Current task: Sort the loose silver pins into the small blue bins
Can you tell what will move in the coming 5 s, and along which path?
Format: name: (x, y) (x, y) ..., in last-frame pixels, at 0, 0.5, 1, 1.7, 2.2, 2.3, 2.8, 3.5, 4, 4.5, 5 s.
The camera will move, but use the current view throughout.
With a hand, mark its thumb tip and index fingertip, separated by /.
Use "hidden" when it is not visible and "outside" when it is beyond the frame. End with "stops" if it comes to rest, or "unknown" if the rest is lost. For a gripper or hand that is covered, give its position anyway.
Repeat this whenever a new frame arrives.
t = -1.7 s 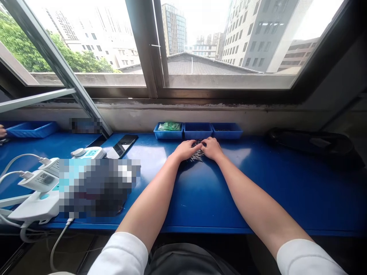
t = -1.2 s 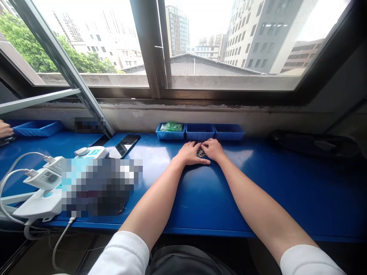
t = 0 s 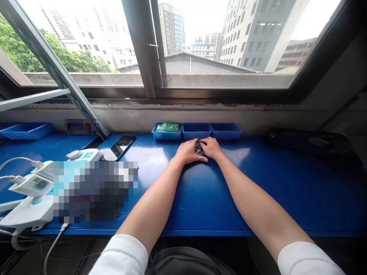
left hand: (207, 160)/(199, 139) (207, 161)/(201, 140) (206, 154)/(200, 141) (195, 140)/(197, 142) (192, 140)/(194, 143) (194, 139)/(195, 141) (191, 139)/(190, 139) (199, 148)/(194, 145) (194, 141)/(193, 145) (203, 151)/(198, 145) (201, 148)/(199, 144)
right hand: (201, 143)/(198, 142) (200, 145)/(200, 145) (201, 139)/(201, 147) (199, 139)/(201, 143) (199, 142)/(200, 139) (200, 141)/(201, 139) (212, 136)/(215, 127) (201, 146)/(201, 144) (200, 145)/(200, 143) (201, 145)/(201, 146) (203, 138)/(203, 145)

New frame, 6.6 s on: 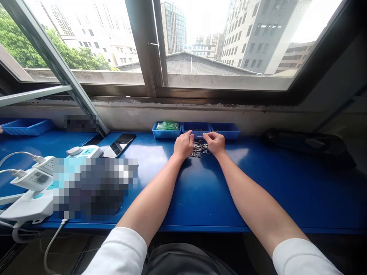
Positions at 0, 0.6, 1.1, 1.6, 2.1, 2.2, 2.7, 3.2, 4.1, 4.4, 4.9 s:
left hand: (192, 135)/(193, 132) (192, 138)/(188, 135) (196, 142)/(193, 140) (197, 145)/(195, 142) (196, 142)/(198, 141) (196, 141)/(197, 141) (192, 138)/(195, 140) (192, 137)/(195, 139) (189, 141)/(188, 139) (196, 143)/(193, 140) (197, 145)/(194, 143)
right hand: (204, 134)/(204, 138) (207, 139)/(211, 128) (199, 144)/(201, 144) (200, 143)/(200, 145) (201, 140)/(199, 142) (201, 139)/(198, 142) (199, 139)/(198, 138) (199, 139)/(198, 138) (206, 140)/(212, 127) (201, 141)/(203, 137) (199, 143)/(199, 145)

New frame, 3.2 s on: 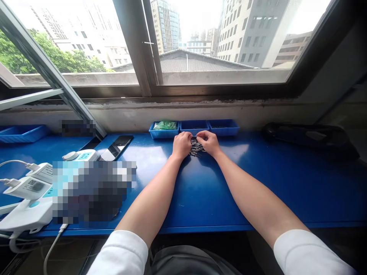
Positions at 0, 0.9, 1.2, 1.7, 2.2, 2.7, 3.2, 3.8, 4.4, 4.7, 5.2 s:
left hand: (190, 136)/(193, 137) (187, 140)/(187, 138) (195, 141)/(191, 138) (195, 143)/(192, 141) (195, 140)/(196, 141) (194, 138)/(196, 137) (193, 137)/(195, 138) (190, 139)/(189, 137) stops
right hand: (197, 137)/(196, 136) (204, 138)/(210, 124) (199, 139)/(201, 135) (197, 142)/(198, 143) (198, 138)/(197, 140) (200, 136)/(199, 140) (199, 138)/(199, 136) (200, 138)/(207, 124) (202, 137)/(204, 128) (201, 139)/(203, 131) (196, 144)/(196, 146)

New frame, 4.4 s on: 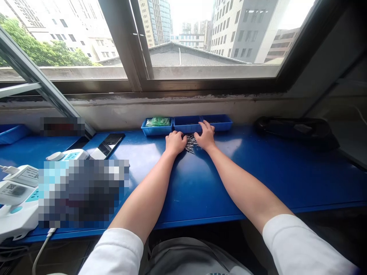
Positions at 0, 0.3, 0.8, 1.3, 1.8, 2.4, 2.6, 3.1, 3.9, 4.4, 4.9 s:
silver pin: hidden hidden hidden hidden hidden hidden (192, 134) (187, 134) (210, 119) hidden hidden
right hand: (196, 134)/(198, 125) (195, 135)/(197, 127) (191, 141)/(190, 143) (197, 136)/(202, 140) (196, 137)/(195, 139) (190, 132)/(191, 140) (195, 127)/(195, 140) (189, 135)/(189, 140) (221, 118)/(211, 121) (201, 132)/(203, 135) (206, 131)/(205, 135)

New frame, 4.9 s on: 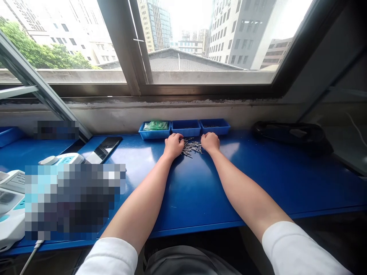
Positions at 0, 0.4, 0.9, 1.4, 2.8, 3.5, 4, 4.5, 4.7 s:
silver pin: hidden hidden hidden hidden hidden (190, 139) (188, 137) (197, 131) hidden
left hand: (182, 139)/(184, 138) (189, 138)/(189, 138) (187, 138)/(188, 139) (188, 137)/(188, 141) (186, 142)/(187, 142) (190, 141)/(191, 141) (187, 139)/(189, 141) (183, 136)/(184, 136) (179, 138)/(180, 140)
right hand: (204, 135)/(203, 138) (199, 129)/(197, 138) (193, 134)/(193, 138) (195, 133)/(194, 136) (189, 143)/(190, 145) (191, 133)/(194, 145) (190, 138)/(190, 139) (198, 133)/(197, 128) (203, 133)/(207, 123)

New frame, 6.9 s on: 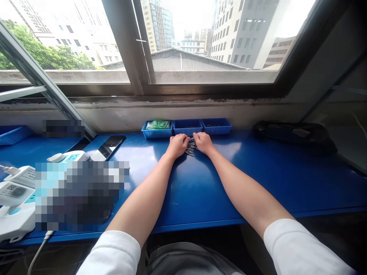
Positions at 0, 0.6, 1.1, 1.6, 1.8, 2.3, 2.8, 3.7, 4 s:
right hand: (194, 133)/(196, 142) (193, 134)/(192, 138) (201, 132)/(203, 124) (192, 140)/(191, 138) (190, 142)/(190, 140) (192, 142)/(190, 140) (190, 143)/(188, 140) (190, 142)/(187, 141) (191, 137)/(189, 139)

